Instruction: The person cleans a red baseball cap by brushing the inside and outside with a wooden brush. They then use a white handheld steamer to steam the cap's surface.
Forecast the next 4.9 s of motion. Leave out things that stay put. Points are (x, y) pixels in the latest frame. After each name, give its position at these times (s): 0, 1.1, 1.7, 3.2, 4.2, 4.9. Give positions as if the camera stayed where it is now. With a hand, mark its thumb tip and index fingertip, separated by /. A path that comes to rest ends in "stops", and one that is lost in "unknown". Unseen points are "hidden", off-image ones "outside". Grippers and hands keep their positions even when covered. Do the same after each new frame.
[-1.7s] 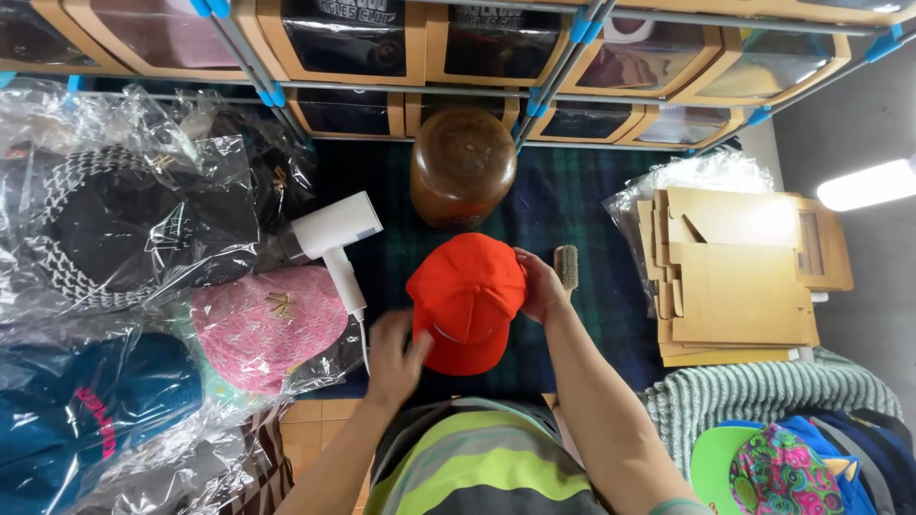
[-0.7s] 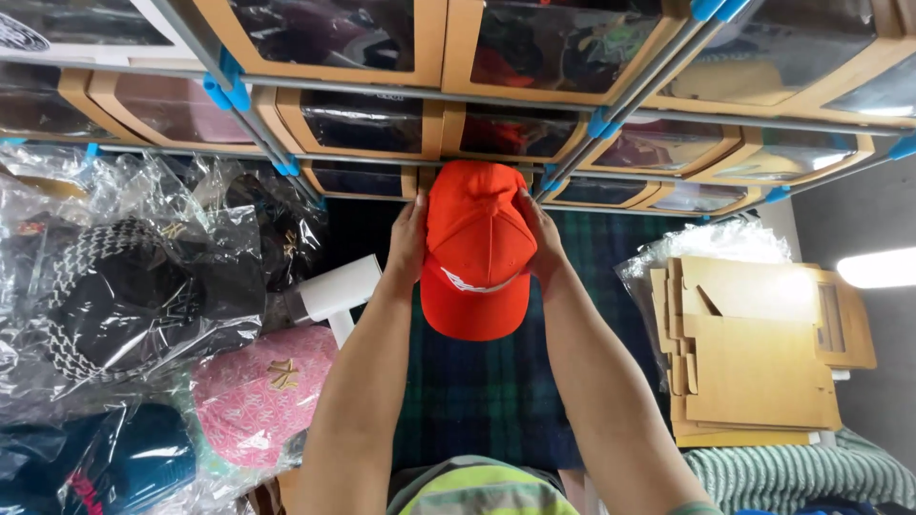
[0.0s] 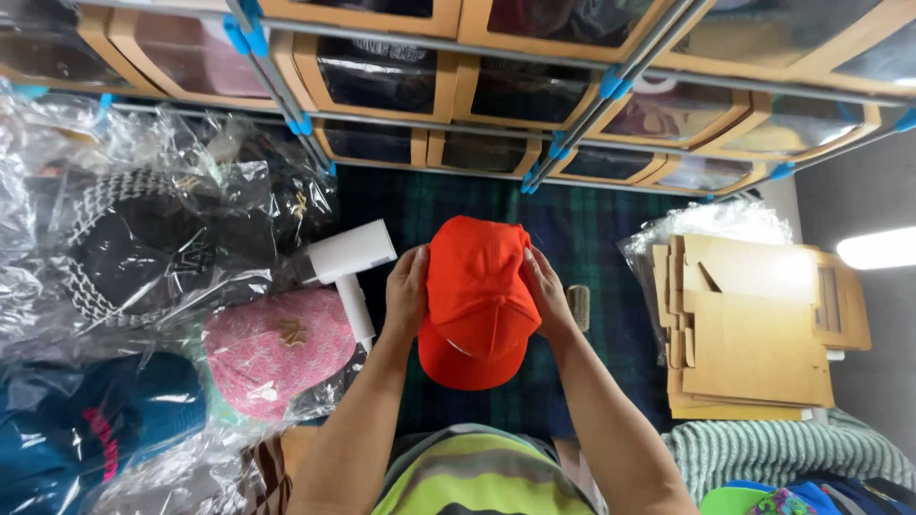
wooden brush: (578, 312) (578, 312) (578, 312) (578, 312) (585, 313) (558, 250)
left hand: (425, 247)/(432, 242) (433, 239)/(445, 227) (398, 275)/(403, 271) (456, 230)/(461, 231) (442, 349)/(425, 334) (439, 360)/(428, 340)
right hand: (527, 249)/(521, 240) (507, 240)/(499, 224) (549, 264)/(536, 255) (529, 241)/(519, 252) (577, 346)/(589, 339) (535, 287)/(525, 256)

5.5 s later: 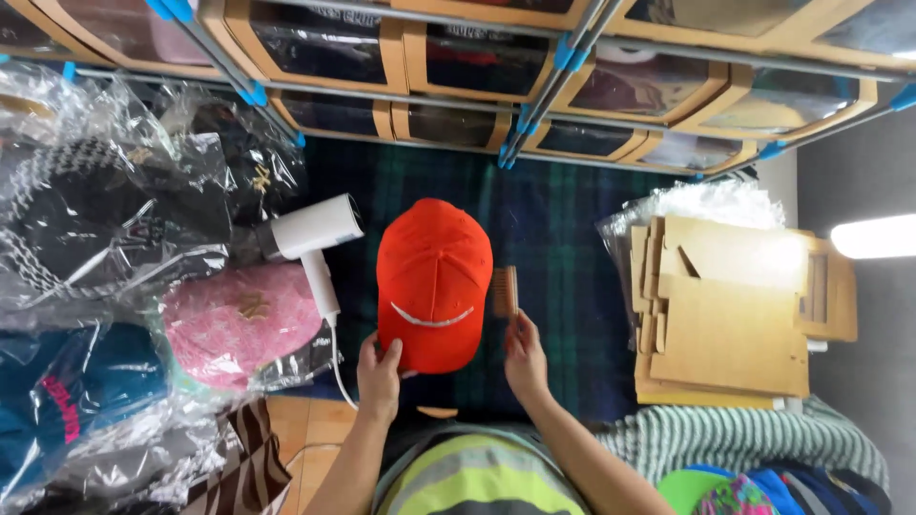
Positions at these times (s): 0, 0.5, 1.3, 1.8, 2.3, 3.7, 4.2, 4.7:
wooden brush: (508, 300) (480, 288) (502, 244) (471, 271) (431, 292) (420, 178) (428, 204) (356, 285)
left hand: (397, 336)/(381, 331) (399, 337)/(397, 339) (397, 337)/(395, 340) (395, 339)/(394, 338) (448, 346)/(434, 303) (405, 191)/(404, 194) (402, 225)/(413, 204) (353, 298)/(350, 282)
right hand: (513, 331)/(519, 311) (497, 336)/(494, 311) (523, 272)/(514, 250) (493, 315)/(494, 290) (445, 343)/(455, 329) (423, 291)/(416, 287) (468, 240)/(470, 227) (478, 226)/(482, 211)

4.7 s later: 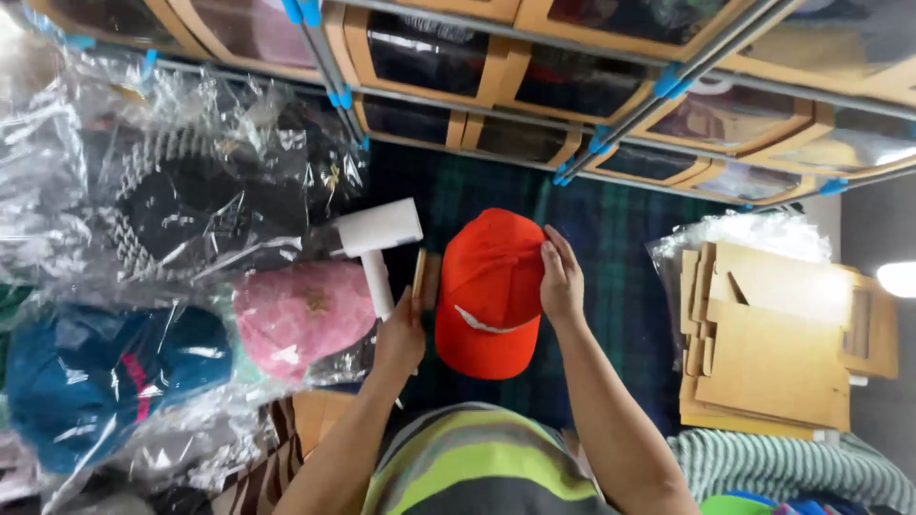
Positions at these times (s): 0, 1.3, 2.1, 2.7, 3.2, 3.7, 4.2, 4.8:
wooden brush: (421, 290) (456, 222) (431, 194) (478, 270) (557, 237) (559, 312) (554, 309) (532, 301)
left hand: (416, 304)/(409, 287) (446, 248)/(444, 228) (428, 213)/(416, 190) (453, 314)/(418, 294) (455, 328)/(440, 308) (456, 326)/(440, 313) stops
right hand: (548, 241)/(546, 226) (542, 241)/(540, 229) (558, 253)/(569, 242) (506, 300)/(504, 265) (578, 253)/(561, 258) (566, 343)/(557, 333) (552, 344)/(545, 337) (541, 340)/(546, 327)

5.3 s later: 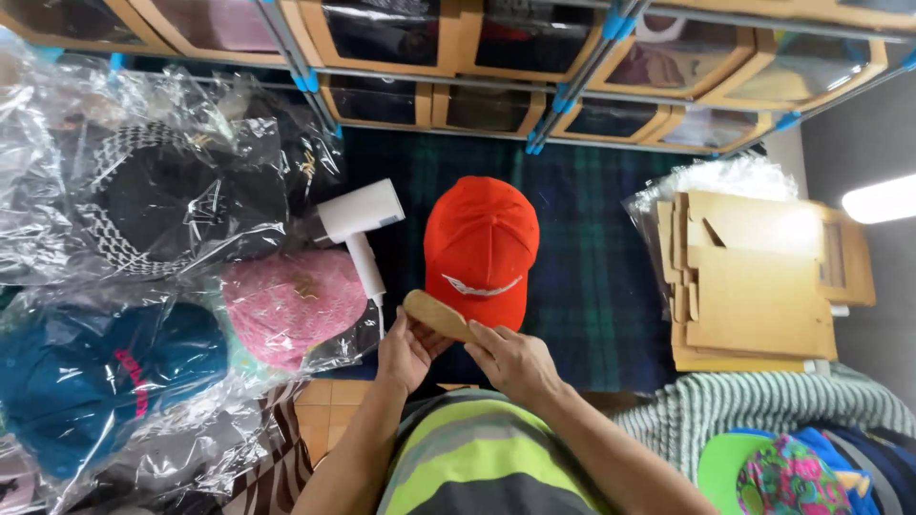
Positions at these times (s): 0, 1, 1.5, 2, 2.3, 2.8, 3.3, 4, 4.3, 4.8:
wooden brush: (444, 320) (492, 323) (486, 302) (568, 266) (458, 270) (449, 299) (586, 251) (568, 264) stops
left hand: (400, 307)/(427, 304) (429, 311)/(435, 311) (430, 313)/(436, 312) (423, 310)/(418, 314) (472, 289)/(479, 300) (446, 319)/(471, 325) (409, 261)/(404, 254) (428, 206)/(435, 207) (421, 210)/(436, 207) (392, 248)/(363, 239)
right hand: (469, 347)/(465, 324) (521, 336)/(520, 332) (507, 328)/(512, 318) (565, 296)/(563, 299) (495, 331)/(504, 302) (465, 368)/(471, 306) (581, 293)/(588, 265) (541, 215)/(510, 217) (535, 221)/(505, 225) (551, 232)/(534, 229)

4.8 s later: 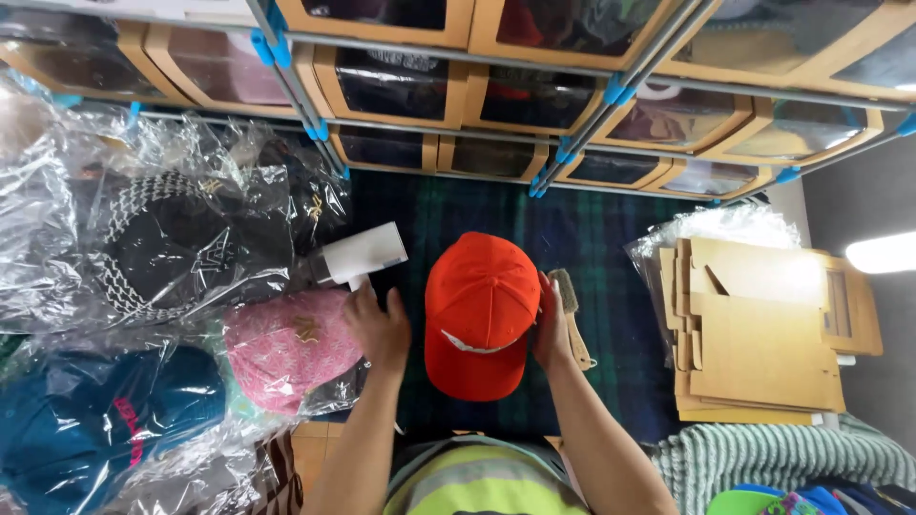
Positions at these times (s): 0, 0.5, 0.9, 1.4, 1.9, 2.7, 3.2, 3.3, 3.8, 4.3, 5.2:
white handheld steamer: (359, 263) (358, 257) (353, 228) (439, 195) (517, 226) (544, 224) (514, 227) (525, 227) (506, 226) (504, 225) (482, 187)
left hand: (395, 291)/(367, 280) (377, 278)/(369, 280) (359, 275)/(342, 252) (425, 246)/(397, 215) (478, 251)/(478, 220) (507, 245)/(502, 222) (466, 248)/(472, 223) (485, 253)/(484, 225) (462, 250)/(463, 226) (463, 256)/(461, 225) (464, 211)/(453, 207)
right hand: (554, 279)/(538, 273) (548, 282)/(533, 278) (545, 280)/(536, 271) (517, 286)/(537, 265) (499, 298)/(534, 265) (496, 294)/(534, 265) (497, 294)/(534, 263) (496, 295)/(533, 264) (498, 295)/(536, 263) stops

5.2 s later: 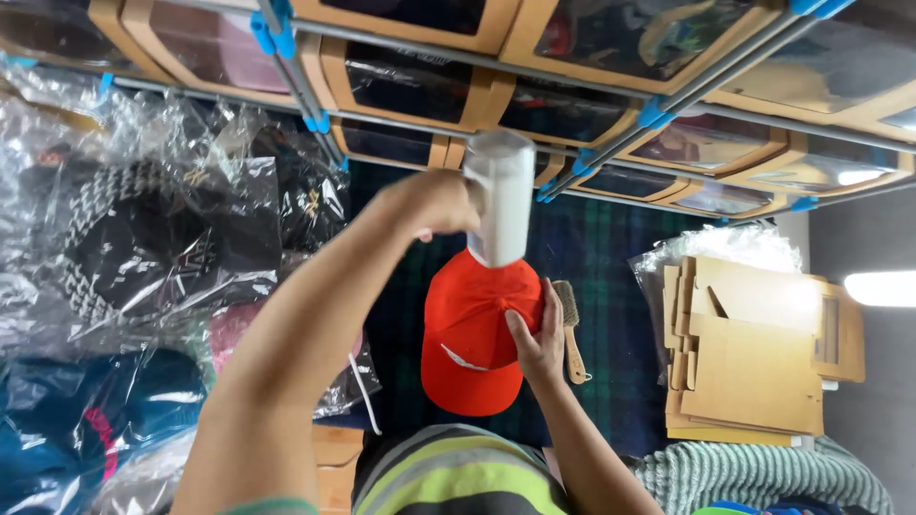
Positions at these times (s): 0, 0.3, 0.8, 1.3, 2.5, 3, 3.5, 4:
white handheld steamer: (495, 199) (402, 233) (523, 208) (387, 259) (498, 245) (515, 231) (374, 302) (376, 285)
left hand: (476, 225)/(463, 217) (397, 255)/(384, 257) (498, 231)/(488, 216) (373, 288)/(364, 285) (464, 277)/(447, 270) (481, 258)/(465, 251) (376, 329)/(370, 340) (382, 310)/(376, 310)
right hand: (508, 310)/(547, 279) (509, 310)/(547, 278) (509, 312)/(546, 280) (510, 312)/(546, 280) (521, 279)/(530, 257) stops

